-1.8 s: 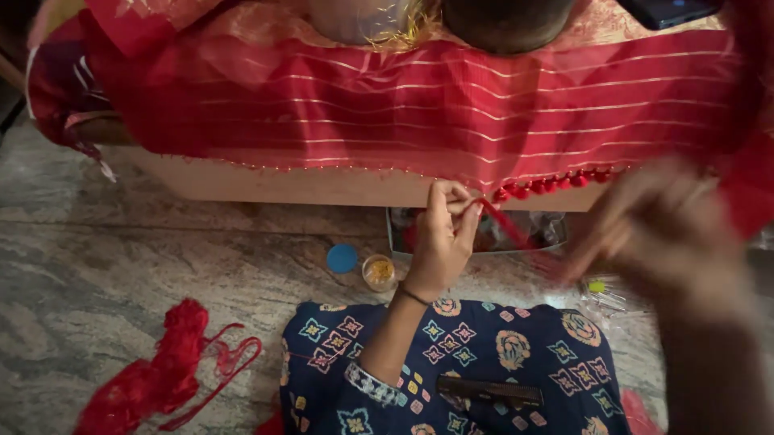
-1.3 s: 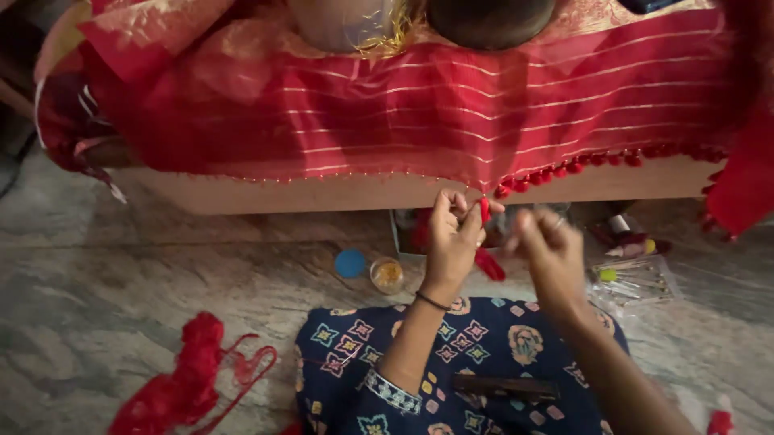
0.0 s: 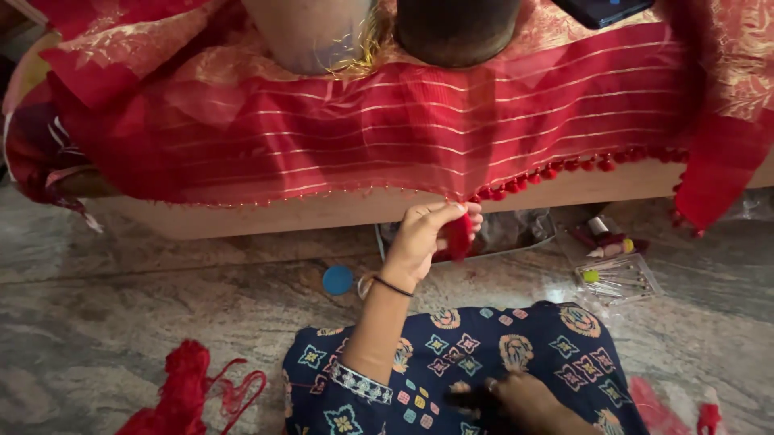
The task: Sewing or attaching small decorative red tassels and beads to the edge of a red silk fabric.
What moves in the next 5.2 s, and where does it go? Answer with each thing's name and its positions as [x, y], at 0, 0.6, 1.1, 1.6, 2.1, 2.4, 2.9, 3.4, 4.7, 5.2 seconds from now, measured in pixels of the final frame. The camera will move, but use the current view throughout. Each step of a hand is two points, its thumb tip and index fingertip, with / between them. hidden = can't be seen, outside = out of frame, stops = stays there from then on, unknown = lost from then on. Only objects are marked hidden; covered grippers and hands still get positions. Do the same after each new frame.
dark comb: [476, 399] [499, 244] [515, 234] [512, 228] [499, 384] stops
red tassel thread bundle: [460, 234] [460, 213] [459, 237] [461, 231] [458, 241] [469, 232] [469, 232] [471, 221] [467, 230] [463, 239]
left hand: [458, 205]/[475, 210] [458, 190]/[473, 192] [459, 195]/[473, 198] [464, 207]/[474, 206] [460, 216]/[472, 221] [468, 231]/[479, 229] [469, 211]/[482, 212] [474, 210]/[479, 212] [475, 193]/[478, 194] [470, 194]/[459, 196]
right hand: [500, 400]/[496, 390] [527, 262]/[495, 221] [542, 247]/[513, 240] [528, 232]/[508, 225] [512, 343]/[501, 334] [482, 221]/[472, 209] [474, 228]/[462, 229] [520, 141]/[510, 127] unknown

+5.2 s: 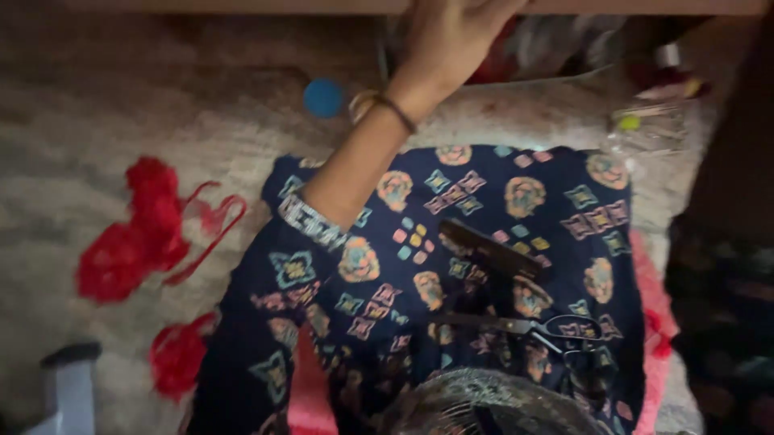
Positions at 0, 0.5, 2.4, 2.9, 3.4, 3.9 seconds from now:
red tassel thread bundle: [496, 68] [488, 82] [448, 73] [456, 74] [452, 67] [453, 86]
left hand: outside/[499, 1] [488, 42]/[496, 43] [459, 13]/[464, 21] [463, 21]/[470, 28] [455, 27]/[461, 32] [455, 34]/[471, 53]

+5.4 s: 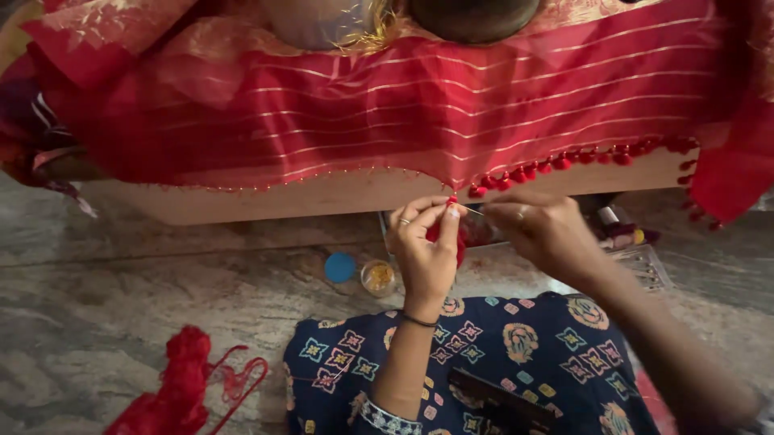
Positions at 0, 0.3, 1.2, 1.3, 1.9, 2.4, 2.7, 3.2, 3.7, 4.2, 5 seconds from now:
red tassel thread bundle: [457, 239] [463, 224] [460, 225] [467, 226] [452, 217] [474, 218] [476, 223] [482, 230] [483, 222] [485, 220] [476, 209]
thin gold thread: [469, 209] [449, 199] [454, 196] [454, 194] [455, 195] [482, 189] [481, 189] [489, 190] [475, 172] [489, 178] [478, 180]
left hand: [452, 210]/[459, 210] [453, 207]/[453, 201] [453, 201]/[457, 202] [453, 200]/[453, 196] [450, 200]/[457, 204] [475, 193]/[471, 197] [478, 194]/[470, 195] [489, 199]/[483, 199] [478, 202]/[479, 187] [488, 188]/[484, 183] [465, 176]/[462, 179]
right hand: [493, 218]/[483, 208] [419, 183]/[429, 182] [462, 188]/[453, 185] [443, 179]/[438, 172] [479, 210]/[467, 197] [497, 195]/[496, 181] [498, 188]/[493, 183] [498, 185]/[492, 185] [505, 184]/[502, 183] [500, 177]/[506, 175] [498, 191]/[505, 191]

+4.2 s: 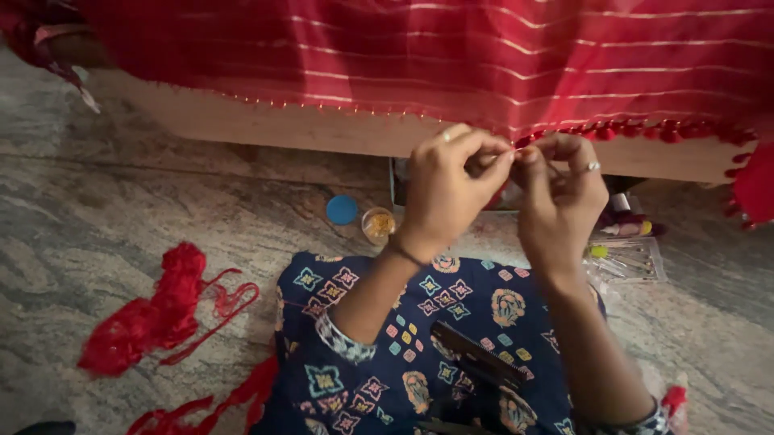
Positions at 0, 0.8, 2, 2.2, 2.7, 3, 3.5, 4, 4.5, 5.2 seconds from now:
black-handled scissors: [466, 429] hidden hidden hidden hidden hidden hidden outside [528, 356] [518, 256]
red tassel thread bundle: [505, 187] [497, 177] [508, 167] [493, 190] [498, 183] [498, 183] [498, 183] [487, 161] [467, 161] [473, 170]
thin gold thread: [515, 150] [502, 152] [497, 158] [496, 159] [490, 159] [506, 151] [492, 158] [467, 156] [442, 147] [452, 146]
left hand: [513, 158]/[509, 153] [489, 145]/[485, 148] [503, 158]/[497, 150] [487, 157]/[483, 156] [475, 142]/[475, 159] [484, 134]/[496, 167] [477, 128]/[481, 159] [485, 158]/[462, 167] [431, 154]/[435, 157] [443, 149]/[447, 163]
right hand: [527, 151]/[533, 150] [520, 167]/[528, 167] [517, 159]/[515, 148] [505, 171]/[510, 159] [531, 153]/[532, 149] [532, 151]/[528, 149] [517, 159]/[517, 159] outside [533, 398]/[548, 389] [538, 299]/[546, 316]

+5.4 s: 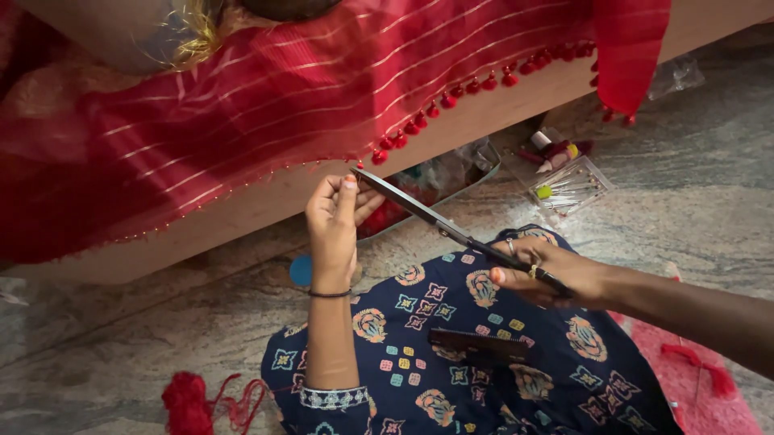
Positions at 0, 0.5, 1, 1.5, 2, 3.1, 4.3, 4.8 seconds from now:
black-handled scissors: [462, 238] [490, 242] [514, 215] [507, 191] [485, 191] [543, 393] hidden hidden
red tassel thread bundle: [365, 193] [381, 169] [395, 220] [386, 235] [387, 236] [378, 221] [467, 253] [438, 250]
left hand: [348, 178]/[357, 190] [370, 167]/[368, 161] [382, 183]/[396, 184] [381, 202]/[396, 199] [384, 203]/[399, 204] [366, 201]/[378, 195] [367, 166]/[361, 148] [361, 155]/[361, 149]
right hand: [488, 273]/[511, 282] [525, 278]/[544, 290] [544, 261]/[566, 254] [539, 251]/[552, 203] [513, 245]/[526, 190] [600, 419]/[591, 400] [502, 281]/[492, 256] [450, 227]/[443, 232]

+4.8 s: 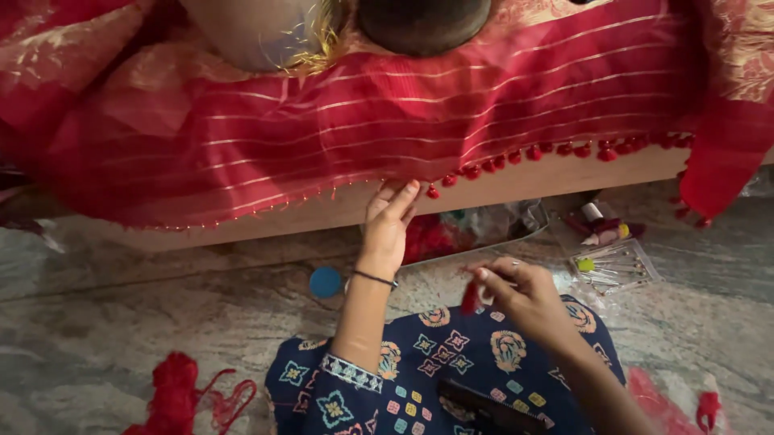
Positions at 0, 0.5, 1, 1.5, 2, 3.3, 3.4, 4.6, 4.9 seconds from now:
red tassel thread bundle: [470, 296] [467, 269] [466, 260] [446, 236] [445, 238] [441, 248] [444, 255] [432, 204] [438, 200]
left hand: [412, 186]/[413, 180] [410, 187]/[412, 179] [425, 207]/[421, 206] [427, 215]/[428, 214] [428, 217]/[430, 219] [441, 222]/[448, 207] [434, 215]/[443, 204] [421, 210]/[446, 207] [433, 213]/[453, 211]
right hand: [483, 275]/[473, 278] [463, 261]/[452, 247] [458, 244]/[450, 231] [450, 210]/[445, 202] [444, 207]/[439, 201] [453, 215]/[453, 212] [446, 199]/[449, 192] [463, 72]/[467, 63] [463, 70]/[471, 59]

